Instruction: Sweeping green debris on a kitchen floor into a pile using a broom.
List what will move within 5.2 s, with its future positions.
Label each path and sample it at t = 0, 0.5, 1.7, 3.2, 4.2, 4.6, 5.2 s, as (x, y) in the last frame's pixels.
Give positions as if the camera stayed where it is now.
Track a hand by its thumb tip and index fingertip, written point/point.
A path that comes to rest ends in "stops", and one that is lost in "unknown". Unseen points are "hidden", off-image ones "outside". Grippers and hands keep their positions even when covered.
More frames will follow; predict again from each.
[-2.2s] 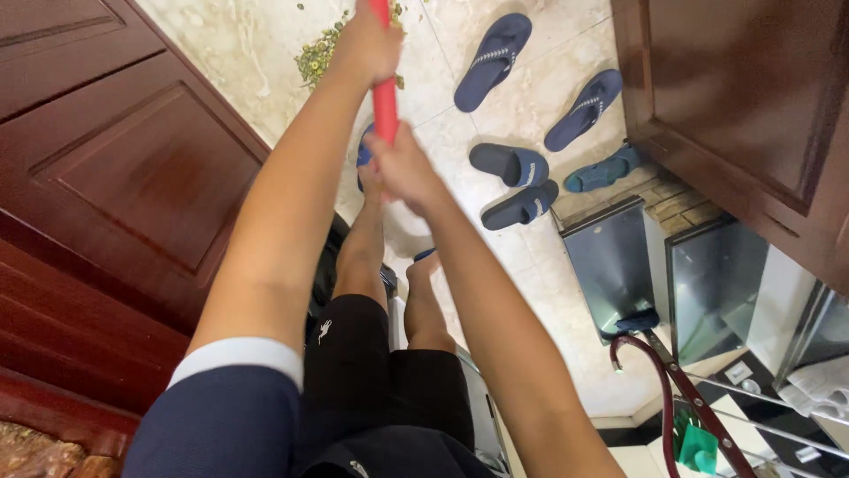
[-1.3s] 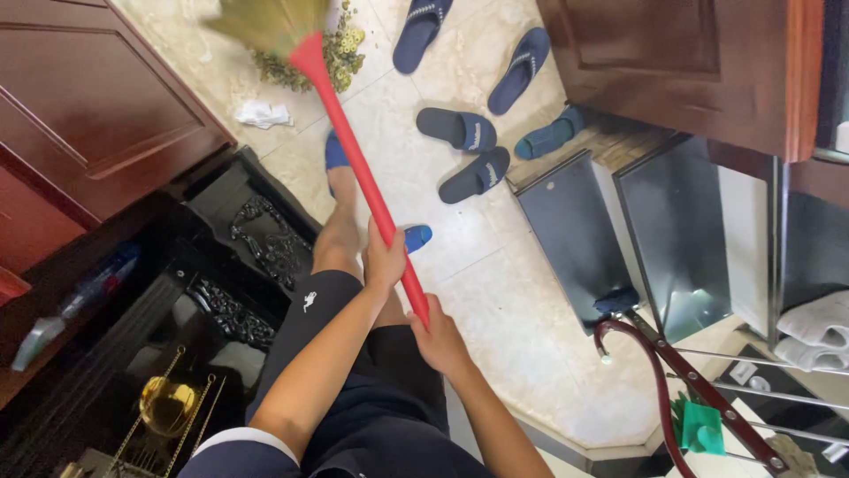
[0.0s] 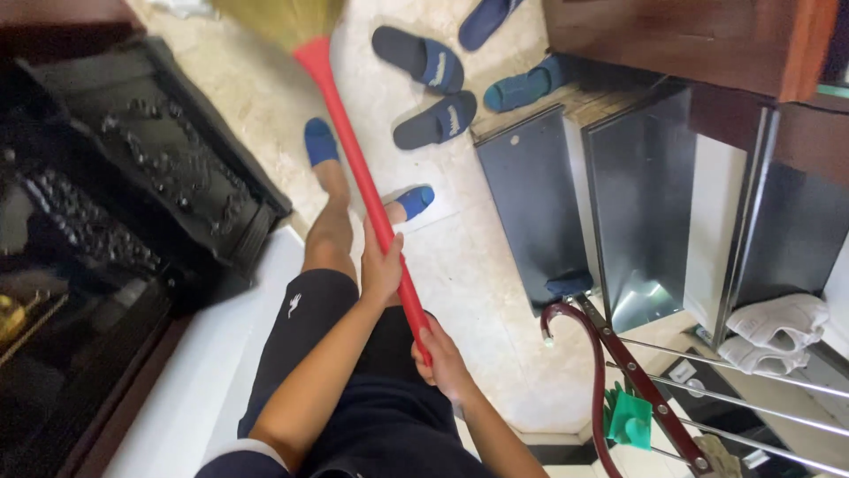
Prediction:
red-handled straw broom: (345, 133) (308, 46) (358, 251) (420, 334) (417, 292) (450, 349) (463, 370)
pile of green debris: outside (286, 3) (351, 201) (411, 284) (372, 183) stops
left hand: (398, 234)/(373, 206) (302, 6)/outside (411, 325)/(398, 310) (454, 384)/(442, 367) (441, 342)/(423, 323) (474, 390)/(461, 379) (493, 417)/(478, 400)
right hand: (423, 325)/(412, 311) (335, 117)/(326, 120) (445, 410)/(437, 388) (478, 454)/(475, 435) (458, 399)/(444, 413) (500, 459)/(483, 455) outside/(503, 469)

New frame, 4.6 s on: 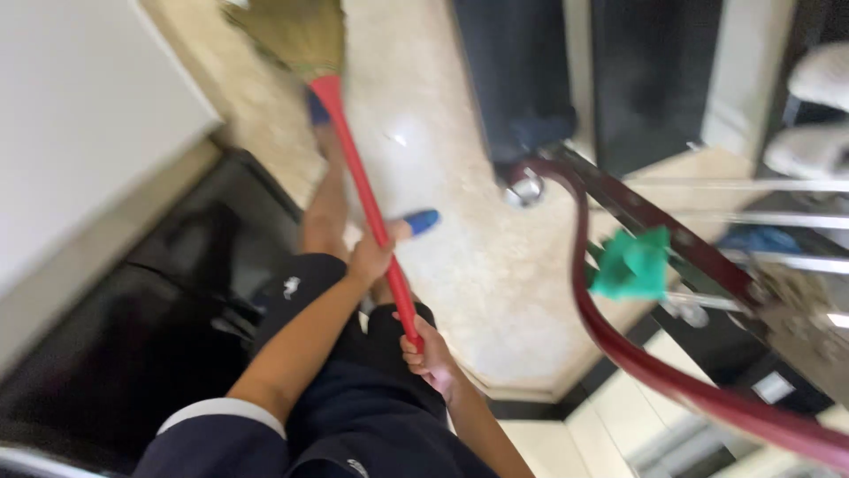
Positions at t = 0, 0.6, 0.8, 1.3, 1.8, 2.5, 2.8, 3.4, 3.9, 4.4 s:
red-handled straw broom: (350, 153) (358, 156) (298, 128) (343, 185) (442, 273) (408, 205) (436, 233) (469, 310) (430, 283) (480, 332)
pile of green debris: (304, 55) (304, 55) (304, 55) (304, 55) (304, 55) (304, 55) (304, 55) (461, 297) (416, 318) (455, 378)
left hand: (395, 239)/(378, 227) (412, 251)/(390, 227) (343, 173)/(321, 153) (371, 205)/(359, 195) (478, 320)/(460, 307) (421, 208)/(398, 189) (458, 261)/(428, 245) (514, 363)/(489, 349) (434, 368)/(405, 356) outside
right hand: (419, 314)/(396, 314) (431, 342)/(425, 334) (378, 261)/(375, 254) (398, 277)/(394, 281) (506, 388)/(500, 384) (438, 283)/(425, 282) (477, 328)/(465, 331) (544, 422)/(532, 418) (460, 314)/(457, 292) (561, 361)/(554, 339)

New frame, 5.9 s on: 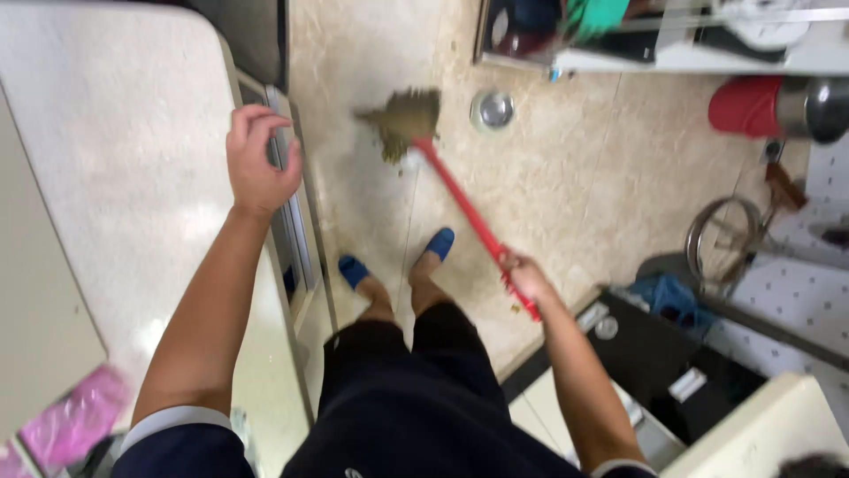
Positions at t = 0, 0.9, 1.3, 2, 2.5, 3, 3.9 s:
red-handled straw broom: (448, 181) (449, 185) (463, 241) (433, 164) (480, 195) (445, 61) outside
pile of green debris: (395, 139) (398, 151) (399, 198) (402, 151) (452, 144) (398, 162) (398, 162)
left hand: (293, 148)/(289, 128) (303, 203)/(295, 175) (303, 206)/(300, 183) (299, 200)/(293, 180) (309, 200)/(299, 176) (326, 157)/(326, 139) outside
right hand: (501, 260)/(498, 250) (485, 253)/(485, 242) (503, 338)/(506, 316) (470, 214)/(468, 200) (548, 283)/(545, 265) (492, 151)/(491, 150) outside

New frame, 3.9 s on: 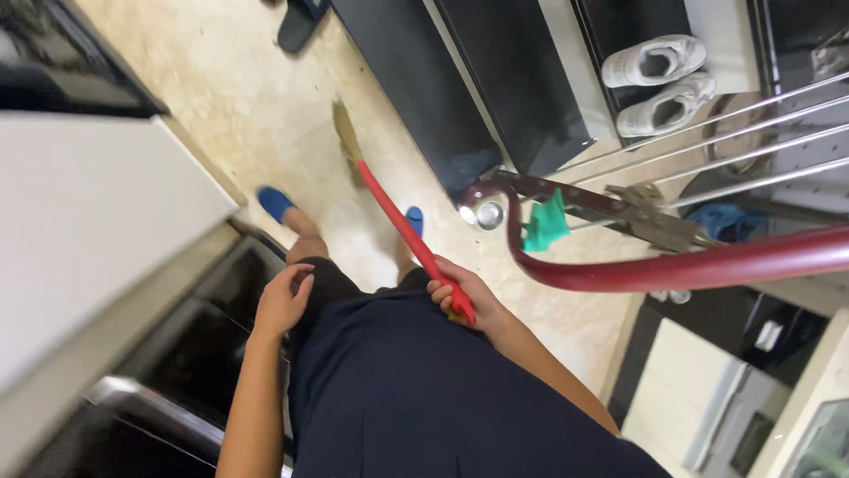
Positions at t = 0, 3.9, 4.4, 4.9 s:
red-handled straw broom: (387, 206) (268, 67) hidden hidden
left hand: (309, 278)/(307, 268) outside outside outside
right hand: (439, 266)/(427, 256) (106, 46)/(109, 49) unknown

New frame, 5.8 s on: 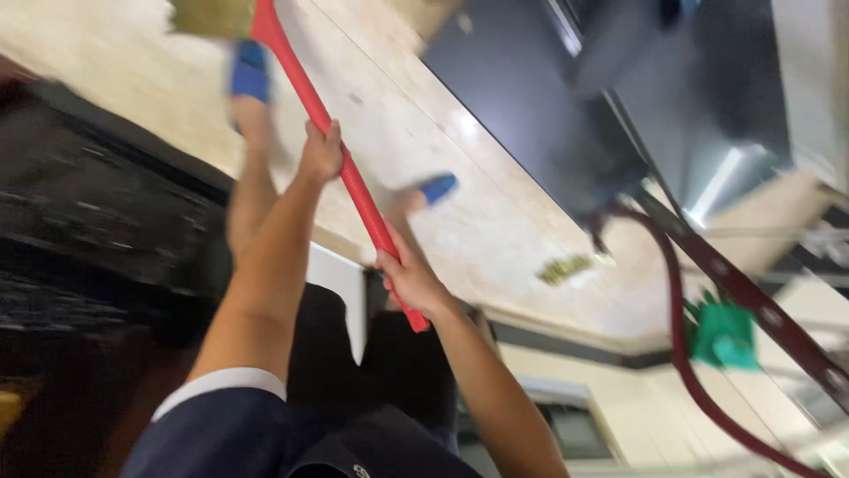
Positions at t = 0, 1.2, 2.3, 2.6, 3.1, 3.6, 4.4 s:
red-handled straw broom: (305, 93) (295, 209) (549, 319) (494, 320) (570, 311) (566, 320) (588, 319)
left hand: (333, 124)/(324, 125) (271, 173)/(246, 156) (574, 370)/(553, 348) (502, 318)/(482, 302) (599, 341)/(569, 324) (625, 378)/(606, 362) (622, 328)/(604, 327)
right hand: (379, 255)/(383, 220) (345, 278)/(343, 244) (606, 455)/(606, 427) (543, 394)/(535, 370) (649, 417)/(632, 404) (659, 449)/(652, 428) (678, 405)/(665, 394)

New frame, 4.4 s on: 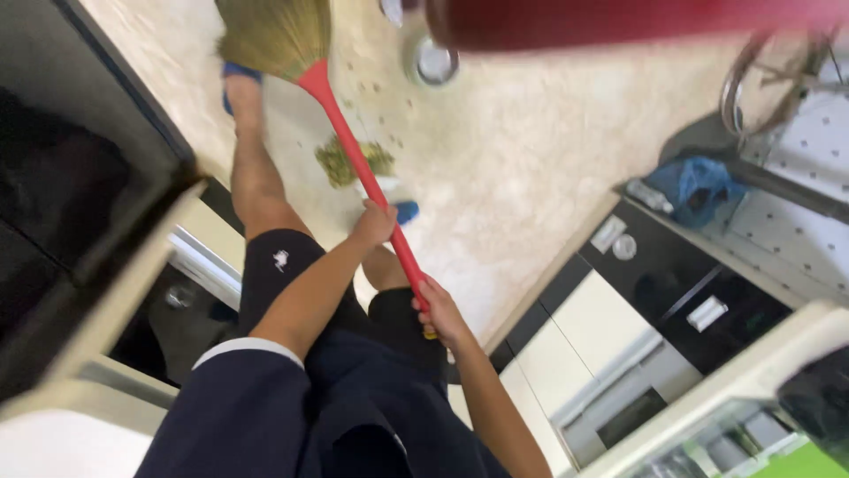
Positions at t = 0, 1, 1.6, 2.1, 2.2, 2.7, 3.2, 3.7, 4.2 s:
red-handled straw broom: (342, 130) (426, 232) (488, 323) outside outside (736, 454) outside outside outside
left hand: (392, 208)/(371, 207) (458, 270)/(440, 266) (528, 353)/(521, 344) (574, 444)/(588, 442) (585, 440)/(600, 438) (674, 416)/(694, 411) (722, 336)/(743, 317) outside outside
right hand: (422, 286)/(412, 276) (492, 353)/(484, 365) outside/(601, 442) outside outside outside outside outside outside

